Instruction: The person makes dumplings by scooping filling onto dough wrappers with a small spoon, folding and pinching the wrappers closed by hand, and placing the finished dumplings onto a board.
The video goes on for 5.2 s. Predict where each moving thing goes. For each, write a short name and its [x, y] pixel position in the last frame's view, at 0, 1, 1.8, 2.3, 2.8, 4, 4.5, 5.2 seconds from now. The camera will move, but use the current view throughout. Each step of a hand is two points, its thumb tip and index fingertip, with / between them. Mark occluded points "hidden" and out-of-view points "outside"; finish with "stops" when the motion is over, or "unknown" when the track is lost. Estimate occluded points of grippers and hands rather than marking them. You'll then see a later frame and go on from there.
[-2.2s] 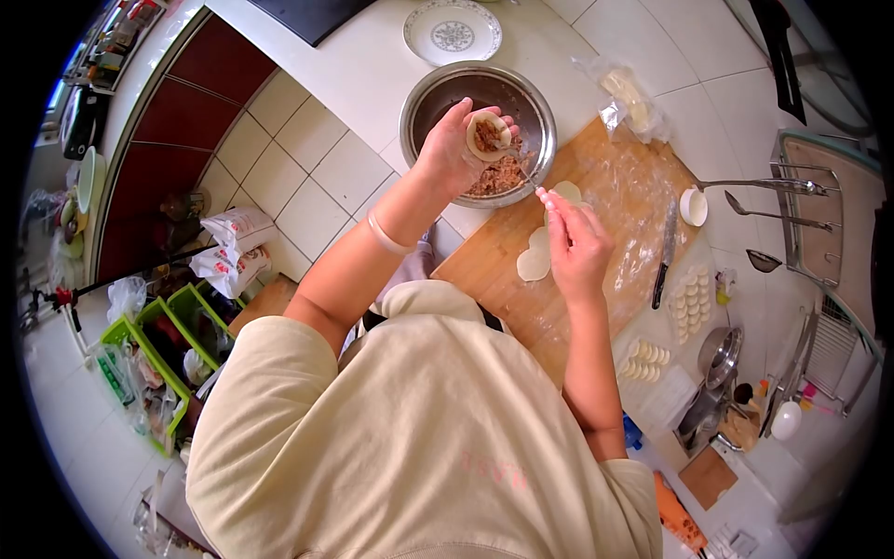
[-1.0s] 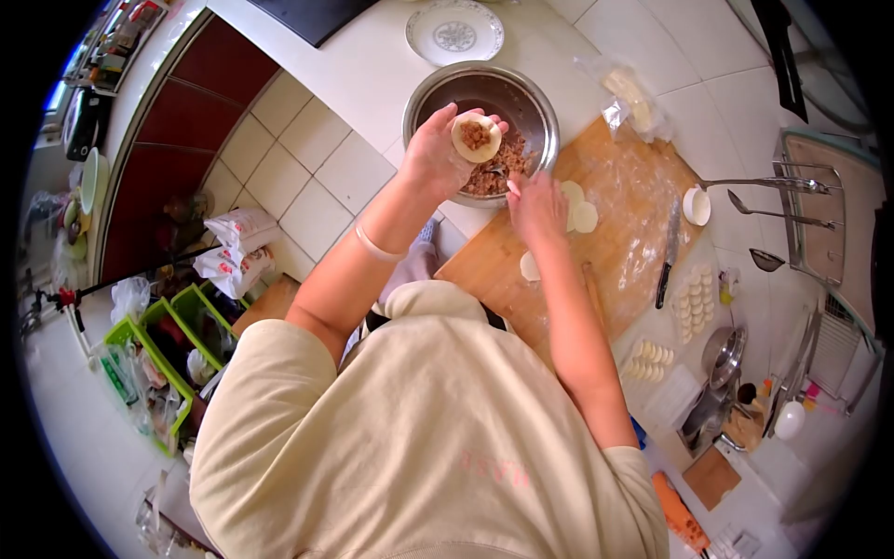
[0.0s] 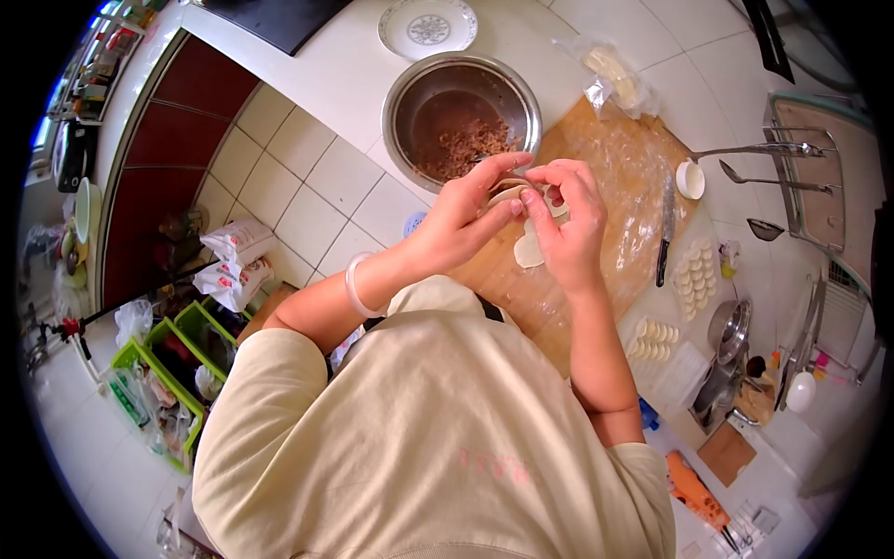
dumpling wrapper with filling: [511, 193] [530, 204] [524, 204] [528, 202] [528, 198] [545, 199] [542, 209] [552, 217]
left hand: [520, 201]/[528, 159] [525, 209]/[535, 156] [527, 222]/[551, 156] [519, 217]/[540, 144] [525, 210]/[531, 142] [543, 210]/[559, 200] [546, 184]/[573, 175] [563, 194]/[585, 200]
right hand: [530, 189]/[537, 178] [561, 214]/[572, 209] [539, 208]/[544, 199] [537, 203]/[541, 193] [539, 203]/[550, 196] [564, 195]/[542, 173] [564, 177]/[527, 178] [580, 184]/[540, 178]

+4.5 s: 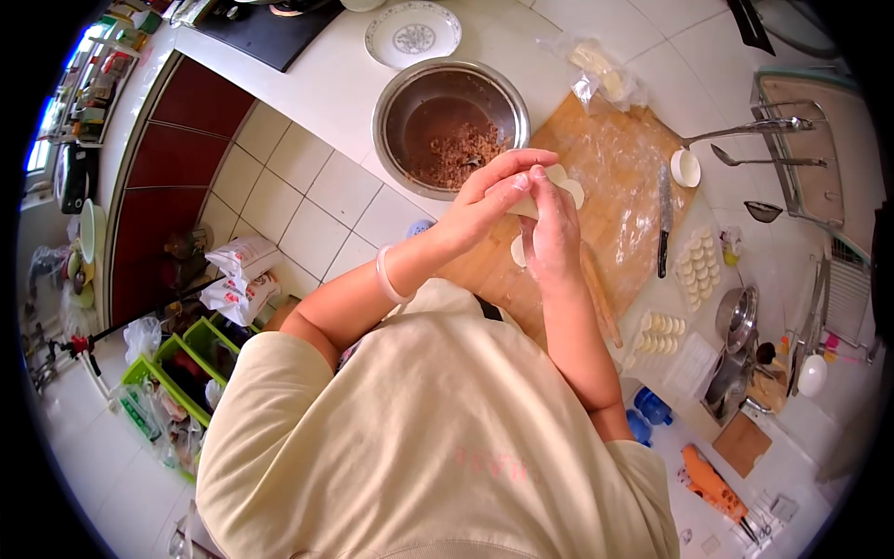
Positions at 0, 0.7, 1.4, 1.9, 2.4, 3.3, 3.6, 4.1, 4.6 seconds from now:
dumpling wrapper with filling: [525, 203] [535, 210] [570, 202] [603, 250] [632, 280] [616, 293] [651, 227] [626, 255] [616, 318]
left hand: [525, 177]/[555, 167] [543, 186]/[568, 191] [557, 163]/[588, 163] [580, 250]/[586, 237] [618, 284]/[622, 273] [609, 286]/[609, 281] [580, 266]/[580, 267] [563, 263]/[563, 267] [640, 279]/[638, 295]
right hand: [545, 170]/[509, 174] [560, 175]/[521, 173] [610, 181]/[550, 188] [567, 243]/[611, 184] [635, 295]/[648, 288] [618, 297]/[622, 281] [655, 227]/[652, 224] [629, 254]/[628, 250] [622, 320]/[621, 313]

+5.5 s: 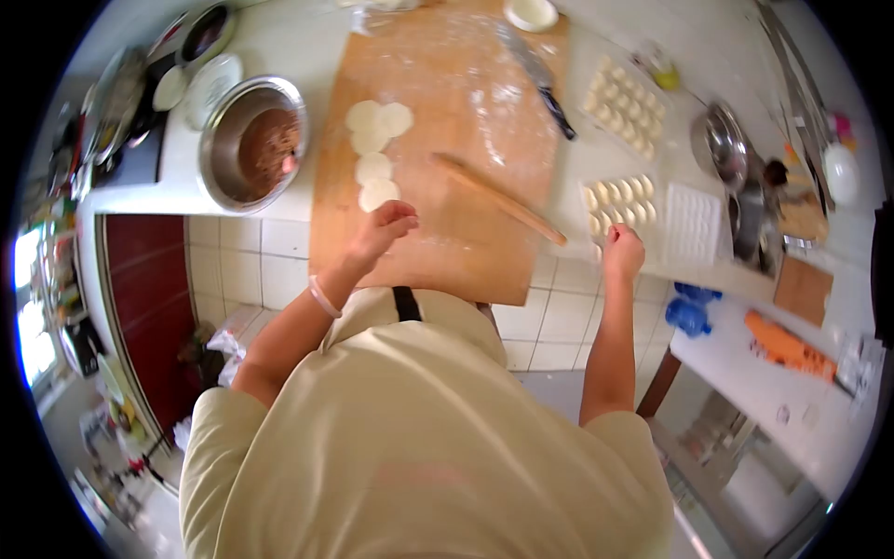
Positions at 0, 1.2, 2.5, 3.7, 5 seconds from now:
small metal spoon with pink handle: [289, 161] [289, 161] [259, 172] [186, 174] [169, 183]
round dough wrapper: [395, 119] [287, 140] [246, 175] [260, 140] [261, 137]
left hand: [411, 218]/[412, 213] [218, 150]/[234, 131] [190, 188]/[204, 169] [183, 175]/[199, 147] [173, 166]/[194, 134]
right hand: [613, 230]/[614, 229] [245, 143]/[251, 135] [260, 156]/[269, 157] [209, 174]/[202, 164] [202, 173]/[200, 165]

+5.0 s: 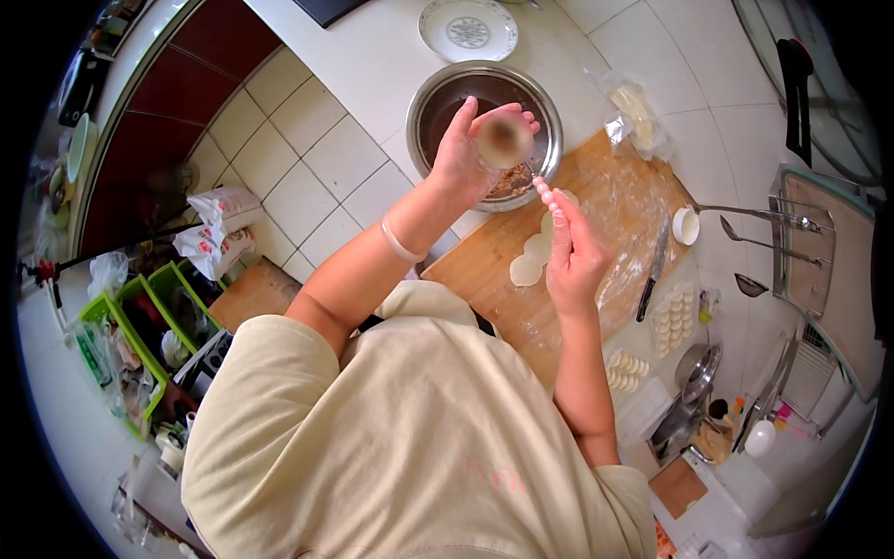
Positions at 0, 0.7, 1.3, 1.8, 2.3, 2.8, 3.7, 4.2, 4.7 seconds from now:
small metal spoon with pink handle: [535, 176] [541, 182] [536, 197] stops
round dough wrapper: [503, 141] [498, 144] [497, 152] [544, 193] [542, 217] [559, 226] [560, 233] stops
left hand: [469, 99]/[517, 106] [467, 104]/[516, 112] [473, 122]/[512, 135] [547, 196]/[559, 181] [557, 230]/[567, 176] [559, 236]/[573, 181] [557, 250]/[592, 178] [557, 247]/[589, 169] [560, 245]/[592, 162]
right hand: [564, 212]/[559, 194] [569, 215]/[563, 199] [530, 198]/[534, 184] [559, 205]/[567, 203] [564, 220]/[570, 217] [580, 236]/[594, 232] [574, 240]/[582, 232] [571, 232]/[580, 228] [559, 232]/[569, 223]

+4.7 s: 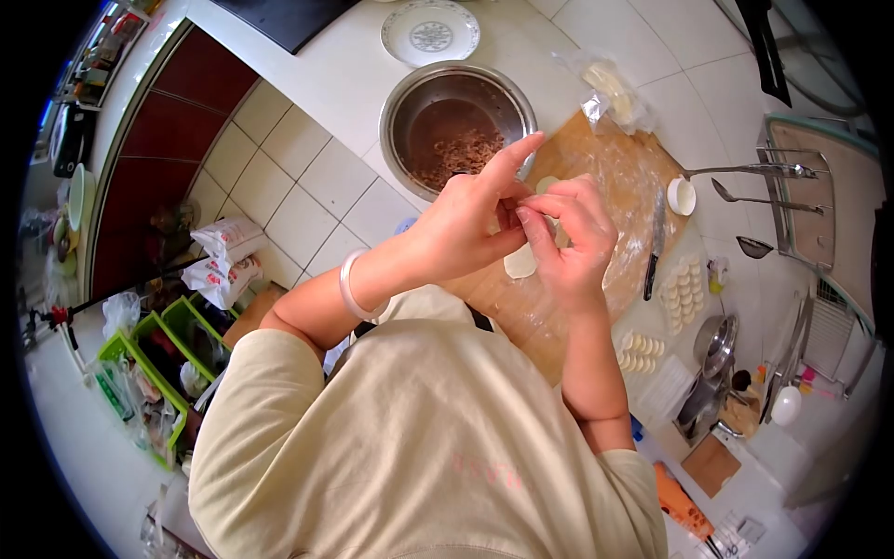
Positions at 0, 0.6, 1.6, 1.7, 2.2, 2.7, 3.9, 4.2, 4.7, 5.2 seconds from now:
round dough wrapper: [525, 212] [542, 201] [531, 211] [535, 210] [551, 225] [589, 218] [648, 305] [653, 324] [620, 325] [623, 237]
left hand: [525, 226]/[538, 136] [534, 205]/[552, 192] [537, 185]/[566, 199] [542, 186]/[573, 201] [560, 202]/[580, 208] [562, 183]/[583, 180] [630, 301]/[637, 300] [642, 320]/[649, 314] [612, 316]/[613, 314] [563, 282]/[564, 286]
right hand: [520, 212]/[528, 202] [555, 207]/[535, 156] [552, 185]/[523, 176] [557, 184]/[525, 174] [568, 206]/[532, 202] [638, 203]/[577, 193] [652, 318]/[661, 320] [664, 338]/[687, 329] [625, 325]/[630, 311] [626, 239]/[627, 233]

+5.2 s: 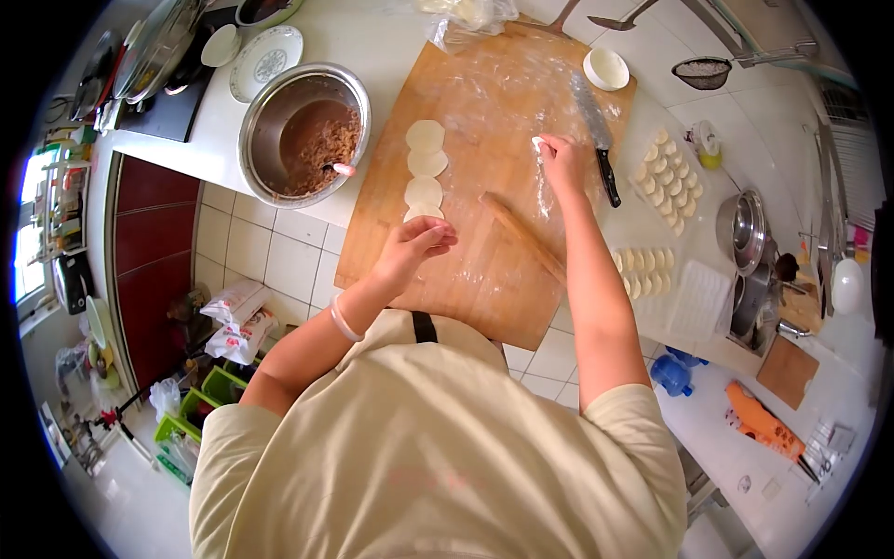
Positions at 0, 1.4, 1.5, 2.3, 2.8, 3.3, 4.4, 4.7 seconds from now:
small metal spoon with pink handle: [337, 168] [337, 168] [337, 168] [337, 163] [337, 161] [336, 154] [333, 164] [314, 135]
round dough wrapper: [425, 136] [425, 136] [425, 136] [338, 142] [258, 124] [255, 140] [242, 165] [269, 146]
left hand: [441, 226]/[448, 230] [414, 242]/[422, 244] [408, 245]/[416, 246] [286, 157]/[308, 144] [226, 135]/[237, 118] [218, 141]/[234, 128] [207, 166]/[224, 149] [224, 153]/[242, 132]
right hand: [541, 145]/[542, 137] [600, 213]/[604, 204] [496, 164]/[499, 150] [305, 138]/[310, 133] [312, 164]/[327, 161] [306, 154]/[319, 151] [322, 161]/[321, 170] [294, 143]/[292, 151]

